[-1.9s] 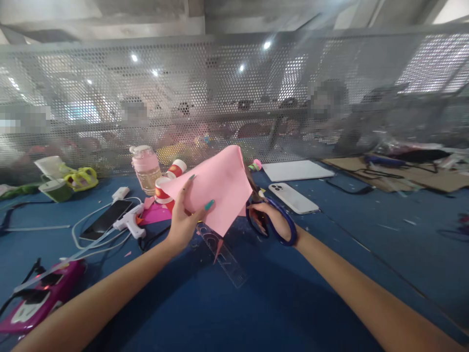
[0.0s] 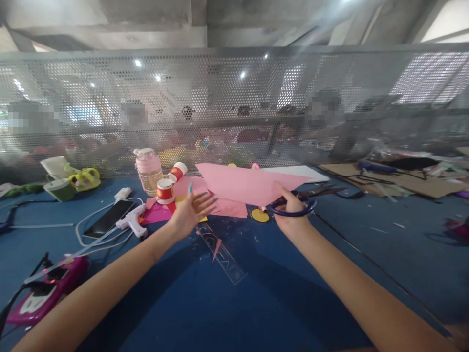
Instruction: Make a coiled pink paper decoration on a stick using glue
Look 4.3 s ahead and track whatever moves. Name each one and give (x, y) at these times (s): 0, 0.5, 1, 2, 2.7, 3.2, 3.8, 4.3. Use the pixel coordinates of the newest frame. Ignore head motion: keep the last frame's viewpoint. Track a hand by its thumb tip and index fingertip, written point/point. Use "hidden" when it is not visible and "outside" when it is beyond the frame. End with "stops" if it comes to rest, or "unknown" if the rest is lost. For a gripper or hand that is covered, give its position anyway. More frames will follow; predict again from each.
large pink paper sheet: (245, 184) (232, 190) (219, 196) (209, 189) (209, 183) stops
blue-handled scissors: (297, 202) (276, 205) (272, 204) (252, 237) (240, 232) stops
left hand: (194, 187)/(206, 195) (209, 208)/(207, 202) (218, 213)/(217, 209) (203, 194)/(192, 170) (197, 186)/(192, 170) (203, 188)/(198, 172) stops
right hand: (272, 185)/(276, 187) (249, 195)/(257, 187) (249, 196)/(250, 192) (245, 222)/(249, 249) (234, 228)/(237, 241) (233, 228)/(235, 239) stops

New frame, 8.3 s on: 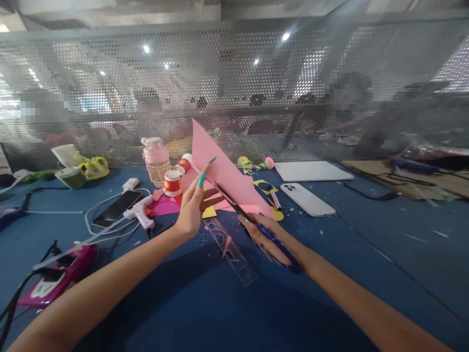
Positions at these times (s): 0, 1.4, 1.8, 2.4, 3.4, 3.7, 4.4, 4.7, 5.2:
large pink paper sheet: (224, 175) (229, 181) (230, 182) (230, 182) (218, 194) stops
blue-handled scissors: (255, 227) (258, 226) (258, 226) (257, 225) (271, 229) (275, 212) (264, 216) stops
narrow pink paper strip: hidden hidden hidden hidden (203, 206) (207, 211) (212, 215) (215, 214) (216, 215)
left hand: (203, 180)/(207, 165) (206, 183)/(214, 168) (206, 183)/(212, 167) (208, 186)/(215, 170) (207, 184)/(203, 170) (217, 201)/(207, 192) (224, 206)/(216, 209) (228, 215)/(221, 210) (227, 216)/(223, 204)
right hand: (239, 221)/(244, 231) (240, 223)/(237, 227) (241, 221)/(232, 224) (241, 219)/(238, 227) (260, 202)/(264, 242) (274, 186)/(274, 220) (262, 194)/(266, 224) (261, 196)/(264, 228) (262, 197)/(266, 229)

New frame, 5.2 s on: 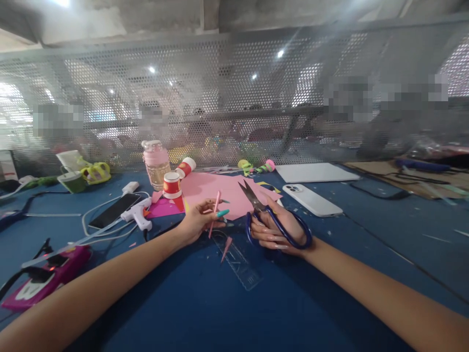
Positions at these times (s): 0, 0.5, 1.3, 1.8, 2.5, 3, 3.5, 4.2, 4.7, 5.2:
blue-handled scissors: (265, 213) (268, 213) (233, 215) (242, 208) stops
white hot glue gun: (136, 213) (136, 213) (136, 213) (133, 217) (199, 164) (264, 192) (262, 195) (261, 196) (264, 193) (272, 192)
narrow pink paper strip: (214, 214) (220, 225) (215, 256) (182, 273) (231, 317) (204, 211) (210, 208) (209, 203) (205, 198) (193, 193)
curled pink paper coil: hidden hidden hidden hidden (188, 176) (232, 184) (228, 192) (222, 197) (217, 193) (209, 197)
left hand: (225, 214)/(222, 203) (225, 226)/(230, 218) (213, 269)/(221, 262) (213, 268)/(206, 283) (199, 346)/(238, 323) (210, 202)/(208, 196) (218, 211)/(214, 204) (213, 202)/(215, 198) (208, 199)/(209, 194) (197, 190)/(196, 188)
right hand: (261, 194)/(266, 227) (255, 209)/(267, 208) (235, 208)/(239, 209) (132, 233)/(138, 222) (193, 173)/(195, 176) (257, 193)/(256, 203) (256, 200)/(252, 208) (252, 201)/(253, 211) (254, 198)/(253, 208) (262, 195)/(259, 204)

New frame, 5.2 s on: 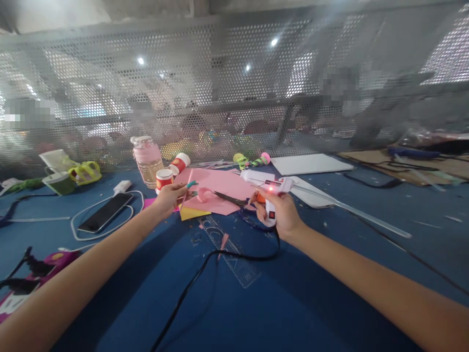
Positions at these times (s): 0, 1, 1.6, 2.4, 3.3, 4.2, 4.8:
white hot glue gun: (267, 187) (257, 191) (248, 201) (245, 203) (243, 206) (246, 202) (242, 206)
narrow pink paper strip: (186, 191) (210, 211) stops
left hand: (190, 188)/(190, 185) (219, 211)/(216, 203) (221, 211)/(212, 207) (221, 212)/(211, 208) (220, 210)/(208, 199) stops
right hand: (257, 190)/(255, 199) (247, 198)/(247, 202) (242, 212)/(247, 218) (241, 212)/(246, 219) (239, 215)/(245, 222) (240, 212)/(245, 220) (238, 216)/(246, 222)

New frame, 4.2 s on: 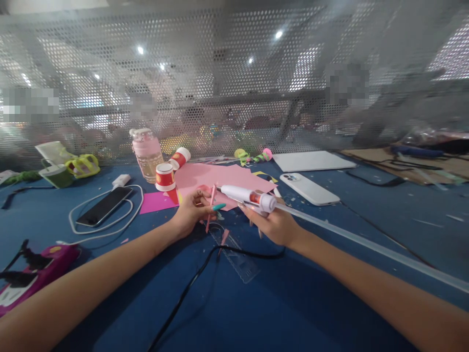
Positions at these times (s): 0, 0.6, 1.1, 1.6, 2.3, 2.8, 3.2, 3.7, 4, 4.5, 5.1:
white hot glue gun: (249, 198) (245, 201) (244, 203) (263, 186) (266, 184) (270, 184) (275, 185) (278, 184) (282, 180) (276, 185) (277, 182)
narrow pink paper strip: (211, 208) (210, 206) (209, 206) (211, 207) (226, 215) (231, 216) (234, 219) (236, 219) (235, 220) (232, 218) (234, 225)
left hand: (222, 207)/(208, 197) (221, 205)/(208, 197) (221, 207)/(207, 197) (222, 208)/(212, 198) (236, 217)/(227, 213) (240, 222)/(233, 216) (245, 224)/(233, 220) (247, 228)/(235, 223) (246, 229)/(234, 224) (244, 223)/(233, 216) (248, 231)/(235, 222)
right hand: (242, 208)/(246, 216) (239, 212)/(247, 218) (239, 211)/(243, 215) (249, 196)/(250, 201) (239, 210)/(251, 201) (242, 207)/(256, 201) (245, 208)/(259, 201) (246, 203)/(262, 202) (247, 197)/(264, 196) (244, 205)/(263, 199) (246, 197)/(264, 199)

